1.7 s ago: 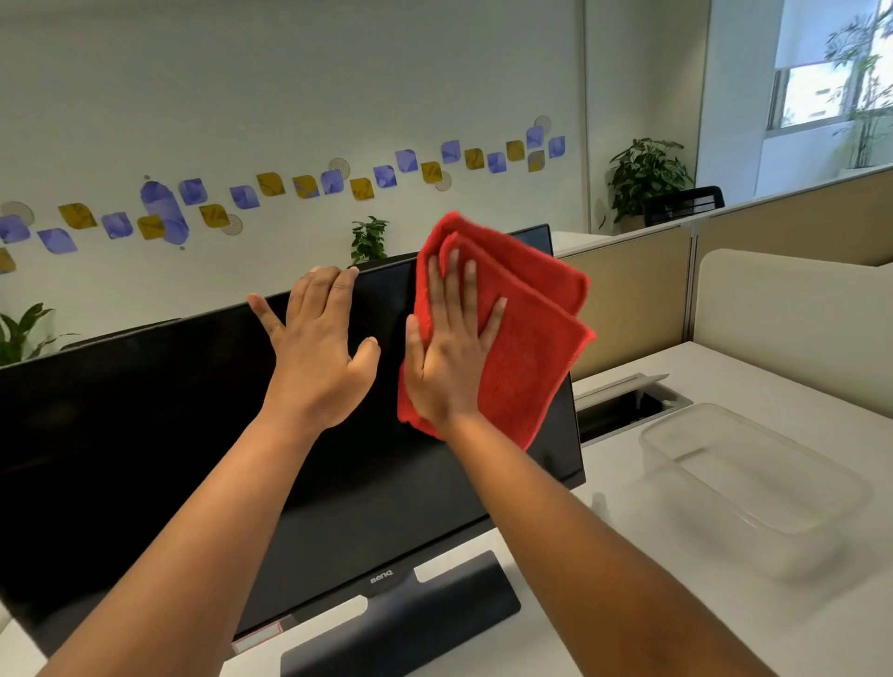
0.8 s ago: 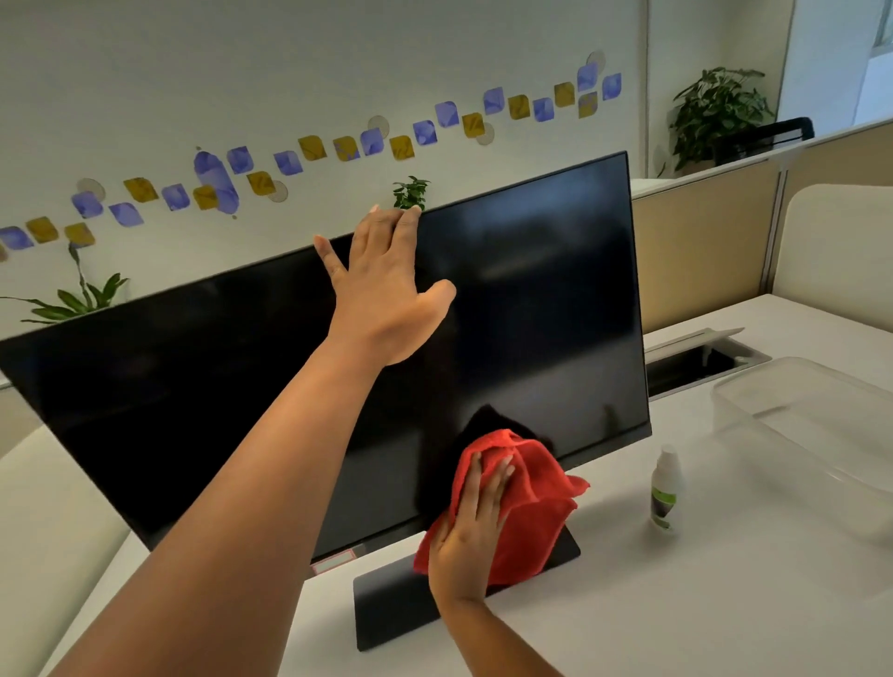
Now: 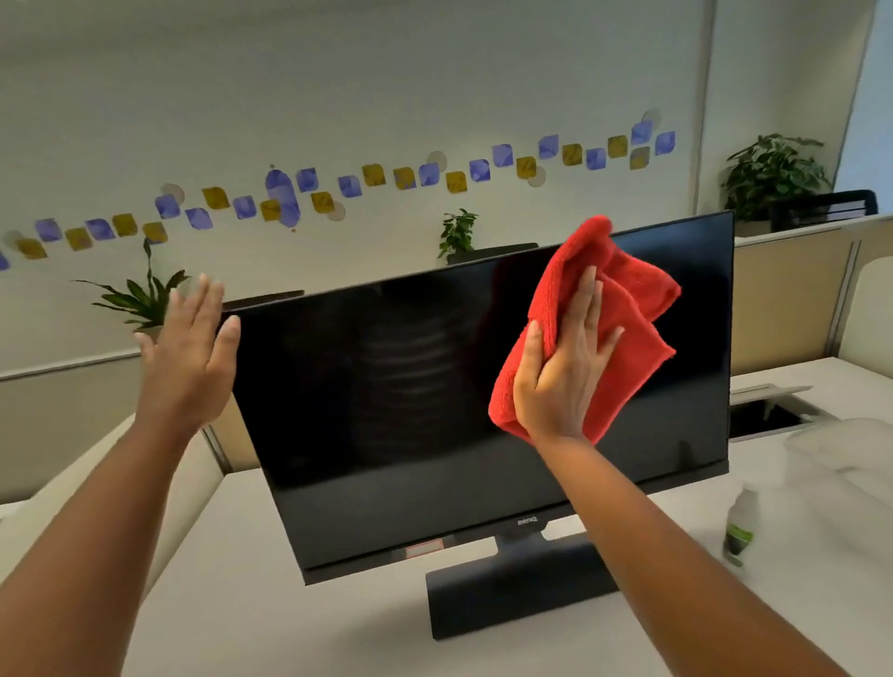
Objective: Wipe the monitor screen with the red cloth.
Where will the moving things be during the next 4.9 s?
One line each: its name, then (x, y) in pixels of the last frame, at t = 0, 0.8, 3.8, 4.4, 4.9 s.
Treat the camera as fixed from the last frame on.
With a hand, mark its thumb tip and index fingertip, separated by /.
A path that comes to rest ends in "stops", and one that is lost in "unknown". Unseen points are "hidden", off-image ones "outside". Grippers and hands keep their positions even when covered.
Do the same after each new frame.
red cloth: (589, 335) (396, 363) (587, 519) (549, 356) (552, 343)
left hand: (231, 317)/(216, 276) (222, 323)/(235, 298) (259, 323)/(234, 295) (368, 323)/(346, 264) (382, 309)/(370, 264)
right hand: (533, 318)/(581, 272) (299, 361)/(311, 296) (541, 536)/(516, 502) (479, 336)/(509, 277) (464, 320)/(492, 262)

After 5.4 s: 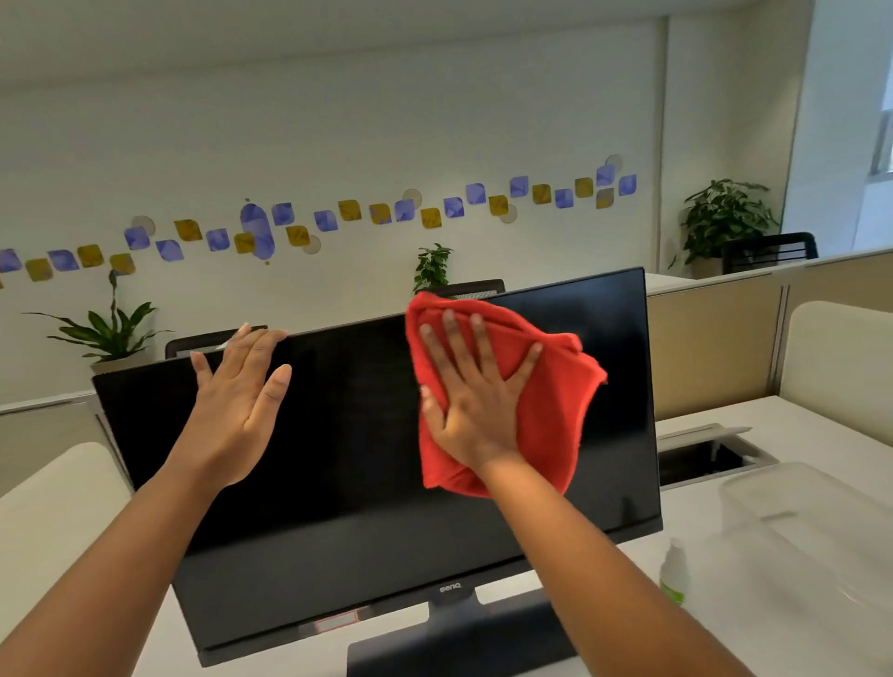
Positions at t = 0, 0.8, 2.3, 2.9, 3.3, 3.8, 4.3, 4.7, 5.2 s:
red cloth: (502, 394) (465, 426) (553, 367) (578, 512) (596, 385) (563, 530) (447, 527) (371, 441) (271, 543)
left hand: (280, 365)/(282, 322) (308, 378)/(284, 317) (389, 370)/(356, 302) (397, 367)/(361, 306) (394, 366)/(359, 306) (391, 364)/(362, 307) (245, 384)/(208, 320) (122, 403)/(108, 360) (112, 400)/(109, 359)
right hand: (436, 380)/(443, 318) (375, 437)/(391, 368) (499, 311)/(525, 265) (555, 449)/(588, 424) (565, 325)/(592, 291) (546, 467)/(598, 458) (395, 498)/(418, 448) (298, 409)/(333, 354) (196, 585)/(171, 528)

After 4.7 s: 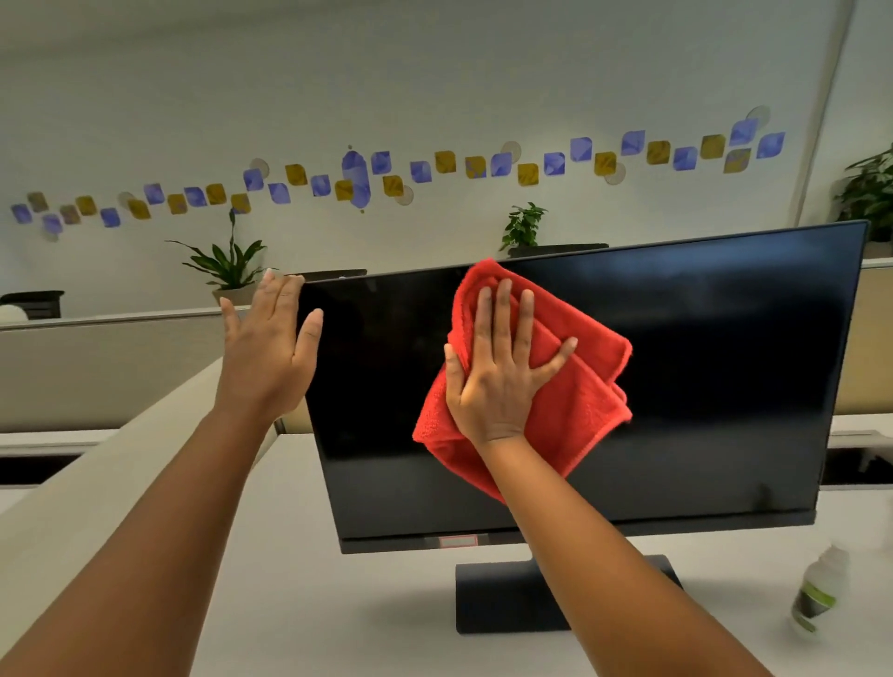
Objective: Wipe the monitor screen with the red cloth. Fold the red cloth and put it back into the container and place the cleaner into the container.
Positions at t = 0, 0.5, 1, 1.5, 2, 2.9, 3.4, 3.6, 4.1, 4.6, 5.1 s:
red cloth: (519, 380) (409, 459) (498, 568) (623, 642) outside outside outside outside outside outside outside
left hand: (314, 309)/(297, 270) (309, 304)/(297, 270) (318, 316)/(297, 275) (419, 368)/(396, 301) (691, 664)/(678, 621) outside outside outside/(524, 674) outside outside outside
right hand: (451, 339)/(490, 290) (347, 481)/(329, 428) (451, 582)/(423, 541) (591, 541)/(567, 526) (682, 615)/(669, 598) outside outside outside/(724, 665) outside outside outside

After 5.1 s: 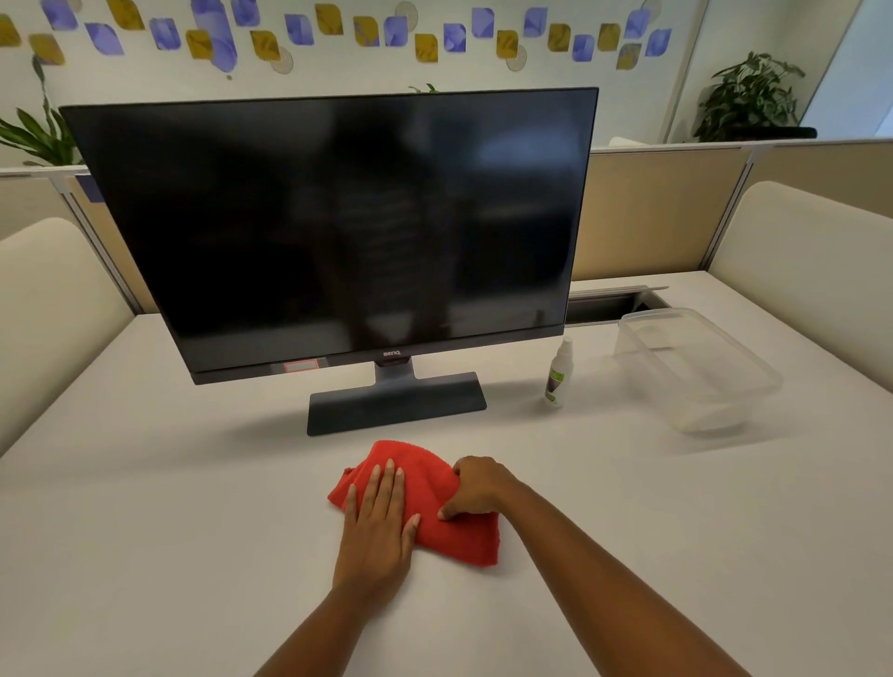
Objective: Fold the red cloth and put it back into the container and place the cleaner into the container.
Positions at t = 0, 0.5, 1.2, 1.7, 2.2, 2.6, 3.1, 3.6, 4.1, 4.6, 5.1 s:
red cloth: (426, 503) (461, 493) (686, 347) (742, 327) (719, 341) (712, 348) (706, 352) (702, 352) (716, 342) stops
small white cleaner spray bottle: (558, 374) (558, 374) (558, 374) (558, 374) (558, 374) (558, 374) (558, 374) (558, 374) (558, 374) (567, 372) (662, 296)
left hand: (418, 510)/(397, 464) (408, 488)/(393, 440) (518, 427)/(497, 387) (540, 412)/(517, 379) stops
right hand: (427, 503)/(451, 475) (457, 474)/(476, 467) (706, 326)/(707, 327) (734, 316)/(743, 318) (715, 341)/(717, 340) (727, 354)/(730, 348) (690, 393)/(683, 359) (714, 399)/(705, 378) (569, 370)/(575, 350) (561, 372)/(571, 354) (650, 302)/(668, 288)

